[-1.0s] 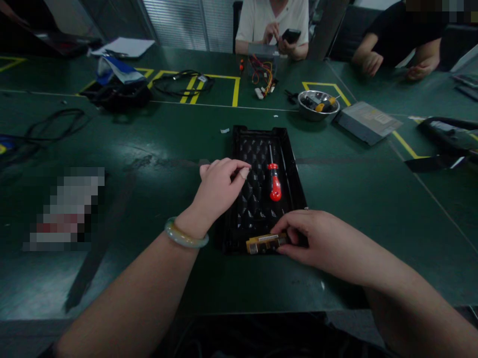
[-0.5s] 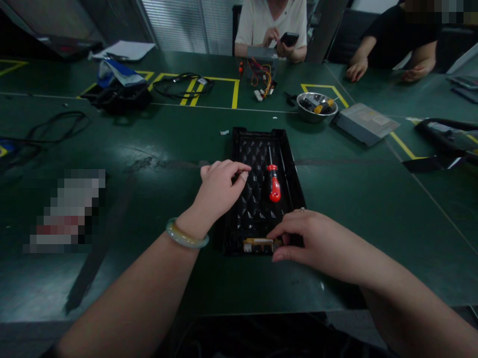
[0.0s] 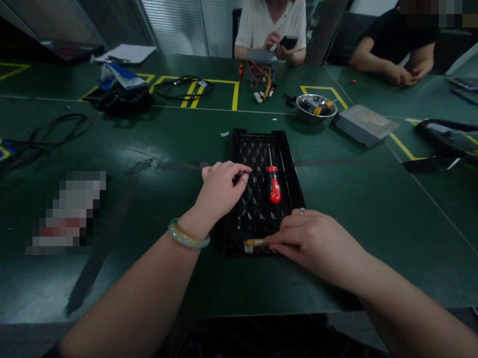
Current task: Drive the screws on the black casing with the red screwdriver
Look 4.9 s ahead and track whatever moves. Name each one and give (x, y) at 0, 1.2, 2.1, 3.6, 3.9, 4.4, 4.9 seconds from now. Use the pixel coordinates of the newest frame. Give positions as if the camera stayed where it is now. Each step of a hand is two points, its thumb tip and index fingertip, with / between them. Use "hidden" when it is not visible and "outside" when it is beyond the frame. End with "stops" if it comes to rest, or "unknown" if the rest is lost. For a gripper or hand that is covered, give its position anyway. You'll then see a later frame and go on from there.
small yellow circuit board with USB ports: (261, 246) (257, 247) (257, 240) (253, 246) (253, 236) (268, 207) (269, 197)
left hand: (245, 177)/(250, 174) (246, 177)/(251, 174) (247, 177)/(252, 174) (249, 177)/(252, 174) (249, 177)/(252, 175) (270, 200)/(270, 199) (267, 200)/(268, 199)
right hand: (272, 246)/(267, 245) (269, 242)/(267, 243) (268, 238)/(264, 237) (263, 243)/(259, 244) (266, 235)/(260, 231) (283, 206)/(279, 203) (286, 205)/(280, 200)

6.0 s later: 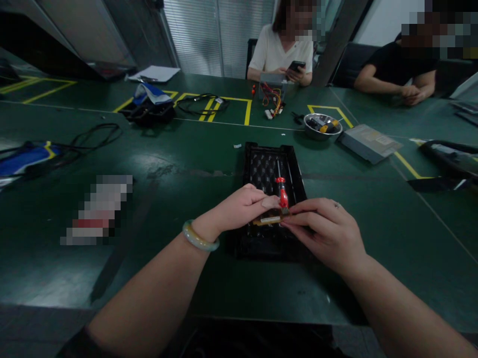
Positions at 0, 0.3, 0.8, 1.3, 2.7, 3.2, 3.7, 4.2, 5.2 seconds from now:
small yellow circuit board with USB ports: (271, 218) (274, 212) (271, 220) (263, 253) (261, 253) (260, 253) (260, 252) (260, 250) (260, 254)
left hand: (279, 202)/(278, 212) (277, 199)/(285, 173) (278, 206)/(289, 179) (257, 172)/(264, 160) (265, 180)/(267, 166) (265, 182)/(267, 166) stops
right hand: (290, 223)/(288, 221) (292, 221)/(291, 217) (286, 225)/(283, 222) (277, 254)/(277, 260) (274, 253)/(280, 262) (272, 252)/(267, 248) (267, 253)/(267, 249) stops

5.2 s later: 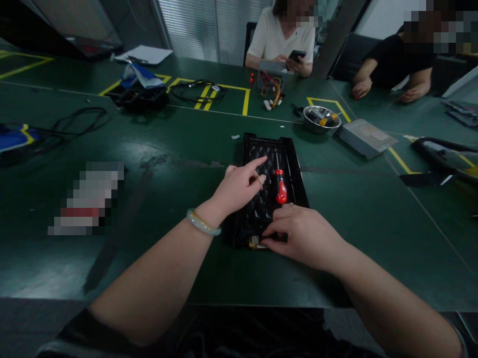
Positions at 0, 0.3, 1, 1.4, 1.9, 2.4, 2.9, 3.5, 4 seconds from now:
small yellow circuit board with USB ports: (259, 244) (260, 243) (270, 244) stops
left hand: (264, 177)/(268, 158) (264, 177)/(268, 159) (268, 243)/(263, 239) (264, 242)/(258, 241) (270, 236)/(262, 238) (271, 233)/(261, 238) (270, 232)/(262, 235) (268, 230)/(263, 235) (270, 238)/(265, 241)
right hand: (267, 240)/(266, 238) (266, 241)/(265, 238) (286, 244)/(282, 241) (285, 244)/(282, 243) (282, 240)/(280, 240) (286, 233)/(283, 233) (286, 242)/(279, 241) (286, 241)/(279, 240) (286, 241)/(283, 239)

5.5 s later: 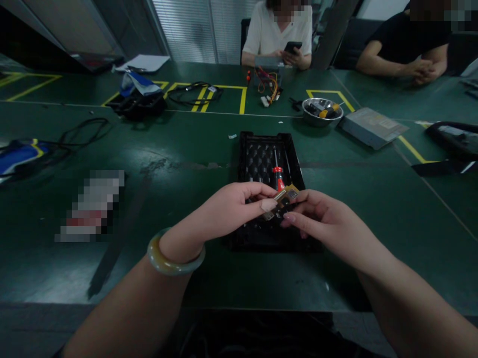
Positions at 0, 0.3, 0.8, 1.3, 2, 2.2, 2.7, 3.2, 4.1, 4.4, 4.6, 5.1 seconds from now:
small yellow circuit board with USB ports: (281, 201) (272, 213) (262, 240) (260, 241) (259, 242) (259, 242) (264, 243) (271, 242) stops
left hand: (276, 205)/(283, 201) (276, 215)/(282, 214) (264, 181)/(266, 191) (262, 184)/(260, 183) (257, 181)/(257, 177) (257, 182)/(258, 176) (259, 189)/(259, 188) (272, 240)/(265, 242) (268, 235)/(262, 240) (268, 237)/(263, 242) (267, 237)/(261, 242) (267, 236)/(262, 246)
right hand: (287, 214)/(285, 203) (291, 214)/(283, 210) (280, 235)/(277, 238) (276, 237)/(274, 240) (274, 237)/(272, 240) (274, 238)/(273, 241) (285, 221)/(278, 221) (294, 217)/(289, 219) (292, 224)/(287, 226) stops

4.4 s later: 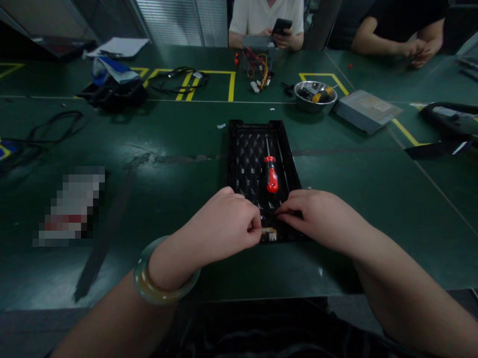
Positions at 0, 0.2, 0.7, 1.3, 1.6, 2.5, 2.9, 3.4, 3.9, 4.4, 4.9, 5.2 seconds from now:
red and black screwdriver: (270, 169) (270, 169) (270, 169) (270, 169) (270, 169) (271, 170) (292, 153) (324, 163) (329, 160) (333, 156) stops
left hand: (260, 229)/(255, 234) (259, 229)/(253, 234) (259, 228)/(254, 238) (246, 181)/(246, 181) (256, 203)/(258, 200) (251, 193)/(248, 194) (249, 199)/(251, 198) (244, 201)/(247, 198) (241, 217)/(246, 215) (238, 218)/(243, 215) (251, 214)/(251, 210) (254, 229)/(250, 222)
right hand: (284, 215)/(280, 217) (284, 215)/(280, 217) (283, 215)/(280, 217) (281, 215)/(278, 217) (295, 194)/(290, 194) (281, 180)/(262, 174) (292, 170)/(293, 142) (302, 175)/(303, 158) (299, 173)/(295, 172) (302, 169)/(299, 170) (307, 164)/(304, 165) (305, 166)/(302, 167)

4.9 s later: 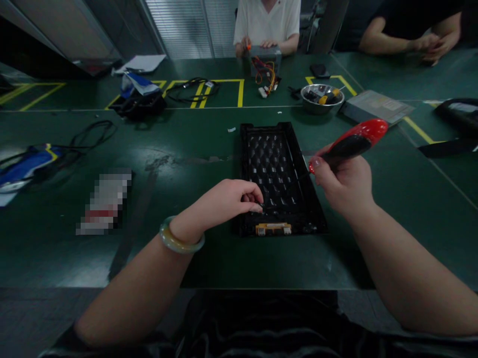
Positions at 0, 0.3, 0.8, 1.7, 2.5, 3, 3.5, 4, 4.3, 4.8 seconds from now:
red and black screwdriver: (342, 149) (340, 151) (340, 154) (340, 154) (340, 153) (339, 154) (309, 219) (303, 211) (302, 214) (301, 230)
tiny screw: hidden hidden hidden hidden hidden hidden (272, 197) (270, 194) (274, 198) (271, 209)
left hand: (262, 209)/(261, 206) (264, 222)/(260, 216) (261, 218)/(265, 216) (260, 218)/(269, 215) (261, 211)/(266, 212) (264, 209)/(271, 203) (273, 200)/(277, 168) (269, 195)/(274, 167) (273, 199)/(275, 173) (269, 213)/(273, 208)
right hand: (314, 161)/(311, 162) (312, 163)/(309, 164) (311, 166)/(307, 167) (309, 168)/(308, 167) (308, 169)/(308, 169) (308, 170)/(308, 169) (290, 204)/(280, 196) (282, 201)/(274, 193) (284, 201)/(276, 195) (285, 213)/(278, 208)

